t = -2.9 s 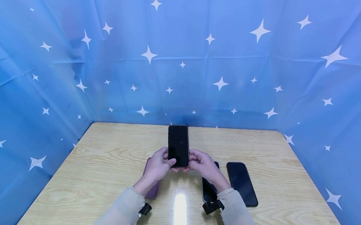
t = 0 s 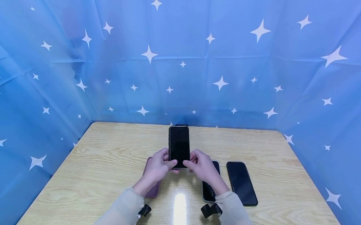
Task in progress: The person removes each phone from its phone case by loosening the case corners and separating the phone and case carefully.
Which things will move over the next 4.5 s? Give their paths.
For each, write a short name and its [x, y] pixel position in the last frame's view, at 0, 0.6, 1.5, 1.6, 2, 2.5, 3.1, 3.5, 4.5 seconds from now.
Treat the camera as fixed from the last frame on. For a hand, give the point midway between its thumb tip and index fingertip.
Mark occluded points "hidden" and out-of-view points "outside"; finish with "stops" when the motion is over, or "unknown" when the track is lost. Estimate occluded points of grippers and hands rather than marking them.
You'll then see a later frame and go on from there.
black-screened smartphone: [179, 148] [182, 147] [184, 148] [185, 148] [188, 147] [191, 146] [197, 144] [201, 140] [201, 141]
black phone case: [178, 148] [171, 147] [174, 148] [174, 148] [175, 149] [176, 148] [176, 151] [176, 153] [177, 156]
left hand: [182, 158] [182, 159] [181, 158] [181, 158] [179, 159] [178, 159] [175, 161] [175, 164] [177, 166]
right hand: [191, 162] [194, 164] [198, 162] [198, 162] [202, 161] [205, 159] [209, 158] [213, 153] [212, 149]

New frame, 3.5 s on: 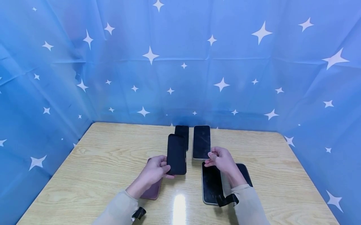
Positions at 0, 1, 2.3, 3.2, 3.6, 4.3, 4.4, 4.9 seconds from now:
black phone case: [177, 154] [177, 157] [176, 157] [178, 166] [179, 172] [181, 180] [181, 180] [180, 183]
left hand: [176, 165] [178, 167] [177, 167] [177, 177] [177, 182] [177, 191] [176, 192] [172, 195]

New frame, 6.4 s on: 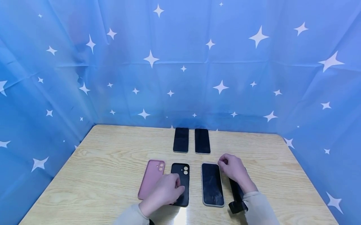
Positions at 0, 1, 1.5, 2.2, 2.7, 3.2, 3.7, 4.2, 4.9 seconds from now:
black-screened smartphone: [212, 184] [212, 184] [212, 184] [212, 184] [213, 185] [210, 179] [204, 170] [200, 166] [200, 167]
light blue phone case: [212, 185] [212, 185] [212, 185] [212, 185] [213, 185] [210, 180] [204, 171] [200, 167] [200, 167]
left hand: [185, 189] [198, 193] [200, 194] [199, 193] [198, 191] [198, 188] [202, 180] stops
right hand: [224, 162] [225, 168] [224, 171] [225, 172] [225, 171] [221, 162] [219, 154] [215, 150] [214, 147]

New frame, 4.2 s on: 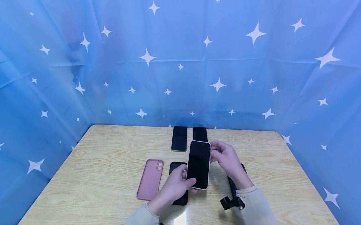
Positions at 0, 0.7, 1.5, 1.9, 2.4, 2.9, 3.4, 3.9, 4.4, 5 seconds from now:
black-screened smartphone: [199, 165] [199, 165] [199, 164] [200, 166] [200, 165] [200, 165] [201, 166] [195, 157] [192, 151] [191, 149]
light blue phone case: [199, 166] [198, 166] [199, 165] [200, 166] [200, 166] [200, 166] [201, 167] [195, 158] [192, 152] [191, 150]
left hand: [201, 176] [200, 177] [200, 176] [201, 178] [202, 177] [201, 177] [201, 176] [197, 168] [195, 163] [193, 161]
right hand: [214, 148] [212, 146] [214, 145] [215, 147] [215, 146] [216, 147] [216, 148] [209, 151] [205, 160] [202, 166]

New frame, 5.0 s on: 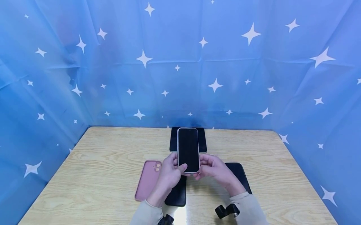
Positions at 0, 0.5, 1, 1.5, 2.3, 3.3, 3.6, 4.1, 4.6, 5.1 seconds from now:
black-screened smartphone: [188, 150] [190, 152] [191, 152] [190, 151] [187, 147] [192, 149] [193, 150] [194, 150] [198, 150] [200, 148]
right hand: [200, 167] [201, 168] [199, 168] [202, 168] [204, 167] [204, 168] [205, 168] [205, 169] [210, 164] [214, 162]

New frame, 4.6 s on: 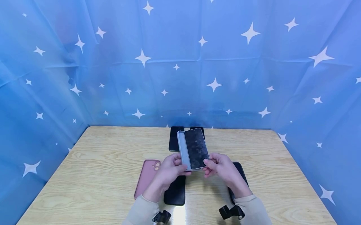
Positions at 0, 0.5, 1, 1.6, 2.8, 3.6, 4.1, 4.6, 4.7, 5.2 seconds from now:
black-screened smartphone: [197, 149] [200, 147] [206, 144] [211, 141] [219, 139] stops
light blue phone case: [184, 151] [186, 151] [190, 152] [193, 154] [197, 158] [199, 159] [199, 160] [199, 161] [200, 162] [201, 166]
left hand: [192, 161] [192, 161] [192, 163] [193, 166] [198, 170] [199, 171] [199, 172] [200, 173] [200, 174] [201, 177]
right hand: [209, 163] [213, 162] [218, 158] [223, 154] [230, 149] [233, 149] [232, 148] [232, 150] [232, 150] [230, 146]

